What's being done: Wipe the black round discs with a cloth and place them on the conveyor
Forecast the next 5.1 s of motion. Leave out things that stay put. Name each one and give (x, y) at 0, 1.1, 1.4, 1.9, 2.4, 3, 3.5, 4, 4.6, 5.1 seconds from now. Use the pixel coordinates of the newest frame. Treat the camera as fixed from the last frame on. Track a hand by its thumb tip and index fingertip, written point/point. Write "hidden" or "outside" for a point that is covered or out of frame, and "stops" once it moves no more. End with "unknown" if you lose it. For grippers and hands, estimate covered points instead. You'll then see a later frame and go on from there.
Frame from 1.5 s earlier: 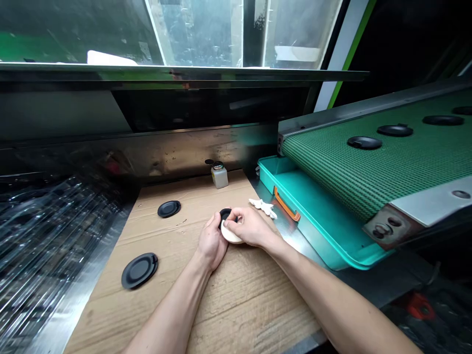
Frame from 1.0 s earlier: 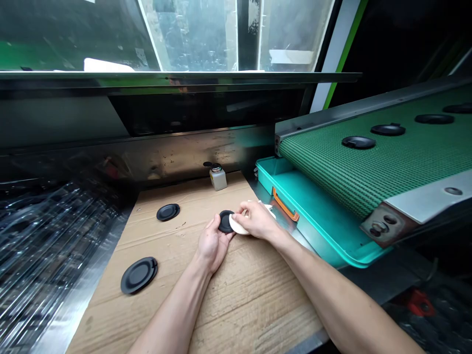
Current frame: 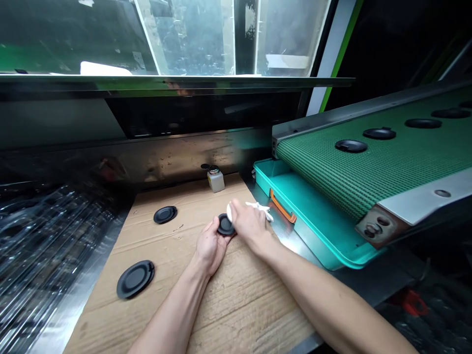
white round wiping pad: (229, 212) hidden hidden (225, 228) (232, 216) (231, 223) (231, 221) (230, 221) (234, 217) hidden
black round disc: (226, 224) (236, 230) (237, 232) (212, 226) (219, 227) (172, 217) (159, 215) (165, 214) stops
black round disc: (351, 146) (351, 146) (351, 146) (351, 146) (351, 146) (351, 146) (351, 146) (351, 146) (351, 146) (305, 157)
left hand: (220, 219)/(227, 217) (243, 239)/(221, 206) (248, 248)/(224, 207) (207, 218)/(213, 213) (212, 220)/(221, 219) (180, 213)/(174, 205) (168, 209)/(165, 212) (177, 220)/(175, 208) (313, 146)/(303, 144) (312, 159)/(306, 147)
right hand: (228, 213)/(232, 215) (239, 210)/(243, 208) (240, 211)/(243, 209) (227, 218)/(228, 219) (231, 215)/(231, 215) (234, 215)/(236, 217) (235, 214)/(236, 217) (236, 213)/(236, 217) (238, 211)/(239, 214) (244, 213)/(240, 212)

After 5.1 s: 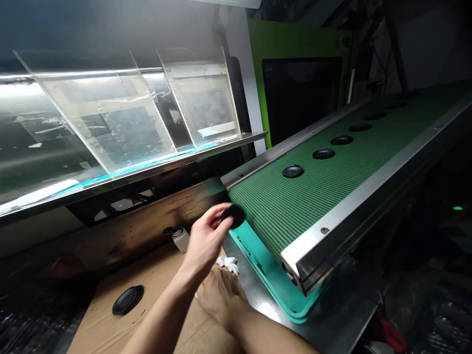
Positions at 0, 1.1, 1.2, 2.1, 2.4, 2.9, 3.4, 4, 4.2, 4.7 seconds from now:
white round wiping pad: hidden (163, 320) (167, 292) (186, 287) (178, 310) (169, 332) (183, 312) (170, 316) (174, 289) (176, 321)
black round disc: (233, 216) (175, 298) (173, 309) (175, 304) (174, 303) (174, 306) (178, 307) (176, 313) (178, 306) (180, 299)
left hand: (234, 221)/(231, 208) (157, 301)/(172, 292) (160, 301)/(175, 290) (158, 302)/(171, 295) (158, 300)/(170, 290) (159, 301)/(175, 294) (162, 299)/(177, 292) (164, 299)/(176, 291) (165, 299)/(178, 290) (166, 297)/(180, 289)
right hand: (203, 281)/(204, 277) (162, 329)/(160, 305) (165, 319)/(166, 299) (183, 292)/(187, 270) (177, 320)/(172, 299) (166, 322)/(169, 322) (177, 309)/(178, 308) (170, 305)/(173, 301) (176, 294)/(180, 292) (171, 310)/(175, 309)

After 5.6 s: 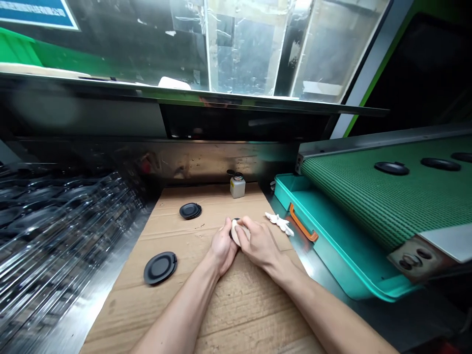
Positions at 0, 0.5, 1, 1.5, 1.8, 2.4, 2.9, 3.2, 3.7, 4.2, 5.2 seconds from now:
white round wiping pad: (235, 232) (234, 227) (238, 216) (246, 212) (245, 211) (250, 222) (260, 228) (246, 217) (255, 220) (252, 216) (250, 224)
black round disc: (235, 228) (231, 231) (234, 228) (237, 226) (236, 227) (236, 229) (239, 227) (237, 227) (238, 227) (251, 236) (226, 229)
left hand: (231, 217)/(242, 217) (229, 217)/(239, 216) (231, 218)/(239, 217) (230, 217)/(240, 216) (230, 217)/(239, 216) (233, 217)/(242, 218) (237, 216)/(246, 219) (235, 217)/(244, 217) (242, 220)/(237, 213) (265, 245)/(238, 205) (221, 216)/(222, 220)
right hand: (241, 221)/(241, 224) (240, 220)/(243, 223) (242, 215)/(244, 216) (246, 215)/(247, 215) (244, 216)/(245, 216) (254, 216)/(249, 216) (258, 220)/(257, 222) (248, 217)/(247, 216) (260, 213)/(257, 213) (257, 217)/(255, 218) (250, 223)/(251, 216)

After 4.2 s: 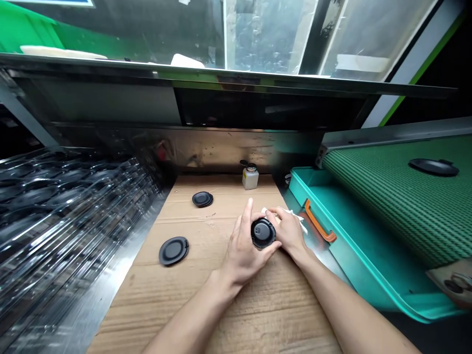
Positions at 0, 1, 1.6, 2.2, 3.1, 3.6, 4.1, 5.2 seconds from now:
white round wiping pad: (264, 211) (261, 219) (260, 219) (260, 219) (259, 222) (272, 207) (250, 205) (258, 222)
black round disc: (263, 232) (237, 222) (193, 195) (202, 195) (200, 196) stops
black round disc: (433, 167) (433, 167) (433, 167) (433, 167) outside (247, 214) (243, 219) (243, 219)
left hand: (277, 243)/(251, 200) (232, 208)/(233, 213) (202, 192)/(194, 190) (217, 204)/(211, 188) outside/(450, 148) (246, 203)/(248, 203) (241, 208)/(244, 200) (238, 207)/(243, 205)
right hand: (269, 212)/(267, 213) (262, 218)/(262, 211) (263, 218)/(262, 214) (265, 217)/(264, 216) (262, 222)/(263, 214) (269, 212)/(271, 202) (246, 223)/(241, 210) (256, 227)/(255, 212)

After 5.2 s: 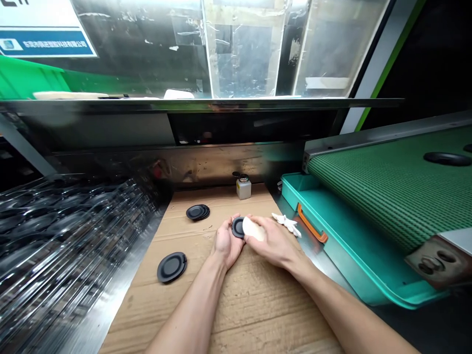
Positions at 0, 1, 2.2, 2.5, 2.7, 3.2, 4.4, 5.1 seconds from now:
white round wiping pad: (253, 230) (245, 237) (243, 234) (249, 219) (240, 231) (248, 214) (252, 231) (245, 225)
black round disc: (239, 228) (245, 225) (242, 227) (244, 228) (242, 223) (247, 232) (248, 222) (244, 234)
left hand: (233, 217)/(238, 214) (241, 219)/(247, 215) (240, 219)/(247, 215) (238, 219)/(247, 216) (237, 219)/(246, 216) (243, 219)/(252, 216) (244, 220)/(249, 213) (244, 221)/(250, 218)
right hand: (250, 235)/(249, 220) (249, 229)/(250, 226) (249, 222)/(251, 224) (250, 221)/(252, 223) (248, 224)/(249, 223) (250, 217)/(256, 220) (252, 225)/(252, 224) (250, 222)/(252, 217)

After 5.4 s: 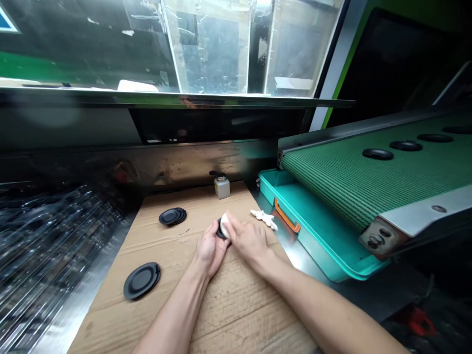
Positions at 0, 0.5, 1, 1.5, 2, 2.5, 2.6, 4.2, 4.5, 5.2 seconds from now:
white round wiping pad: (225, 225) (239, 222) hidden hidden hidden (240, 225) (239, 227) (240, 226) (245, 220) (241, 217)
black round disc: (221, 230) (217, 224) (238, 230) (234, 229) (234, 229) (225, 226) (216, 235) (152, 275) hidden hidden
black round disc: (378, 153) (378, 153) (378, 153) (378, 153) (378, 153) (378, 153) (378, 153) (378, 153) (378, 153) (335, 153)
left hand: (220, 222)/(227, 218) (208, 220)/(218, 214) (250, 241)/(224, 205) (247, 238)/(224, 209) (246, 238)/(219, 209) (232, 229)/(230, 222) (222, 229)/(215, 232) (152, 293)/(156, 263) unknown
right hand: (228, 224)/(231, 212) (241, 217)/(242, 211) (243, 225)/(241, 217) (243, 226)/(242, 218) (243, 226)/(241, 222) (241, 222)/(241, 219) (239, 222)/(241, 220) (240, 220)/(242, 224) stops

